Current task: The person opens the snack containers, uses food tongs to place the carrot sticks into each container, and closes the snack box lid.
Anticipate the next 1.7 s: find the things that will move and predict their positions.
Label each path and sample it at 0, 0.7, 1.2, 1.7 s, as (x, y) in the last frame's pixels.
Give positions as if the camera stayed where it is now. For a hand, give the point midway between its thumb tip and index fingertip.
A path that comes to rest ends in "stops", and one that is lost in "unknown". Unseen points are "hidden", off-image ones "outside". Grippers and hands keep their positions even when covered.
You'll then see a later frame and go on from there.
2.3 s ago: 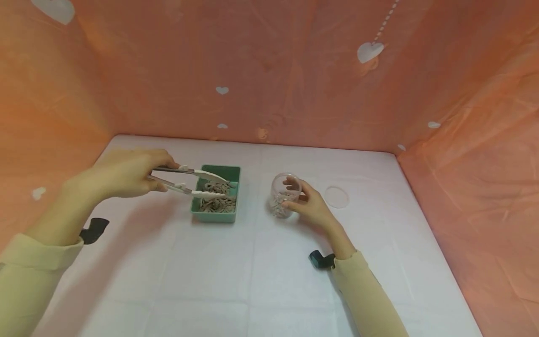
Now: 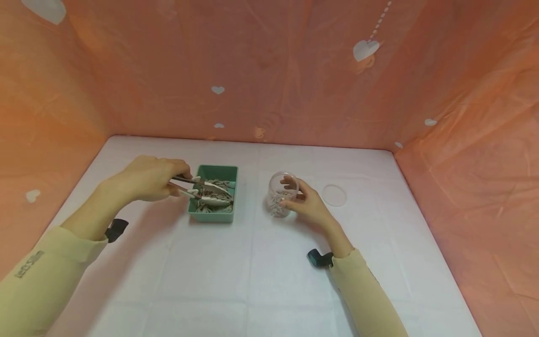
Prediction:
metal food tongs with white tips: (198, 188) (193, 187) (187, 178) (195, 170)
bunch of brownish carrot sticks: (221, 197) (220, 192) (220, 182) (231, 173)
left hand: (181, 189) (174, 186) (165, 180) (173, 172)

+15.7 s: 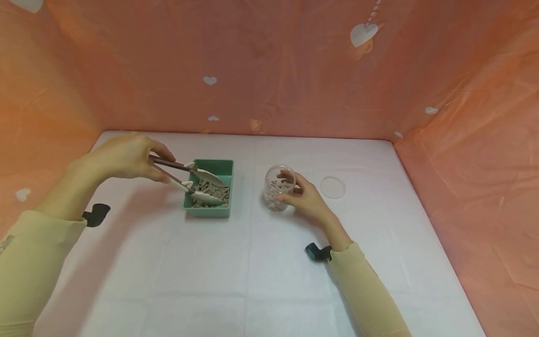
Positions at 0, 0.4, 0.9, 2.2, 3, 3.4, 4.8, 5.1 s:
metal food tongs with white tips: (189, 179) (188, 181) (187, 182) (170, 174) (182, 160) (208, 153) (242, 160) (239, 158)
bunch of brownish carrot sticks: hidden (213, 193) (215, 195) (219, 183) (236, 168) (260, 161) (281, 180) hidden
left hand: (169, 175) (168, 178) (168, 179) (146, 173) (156, 158) (180, 150) (217, 156) (216, 156)

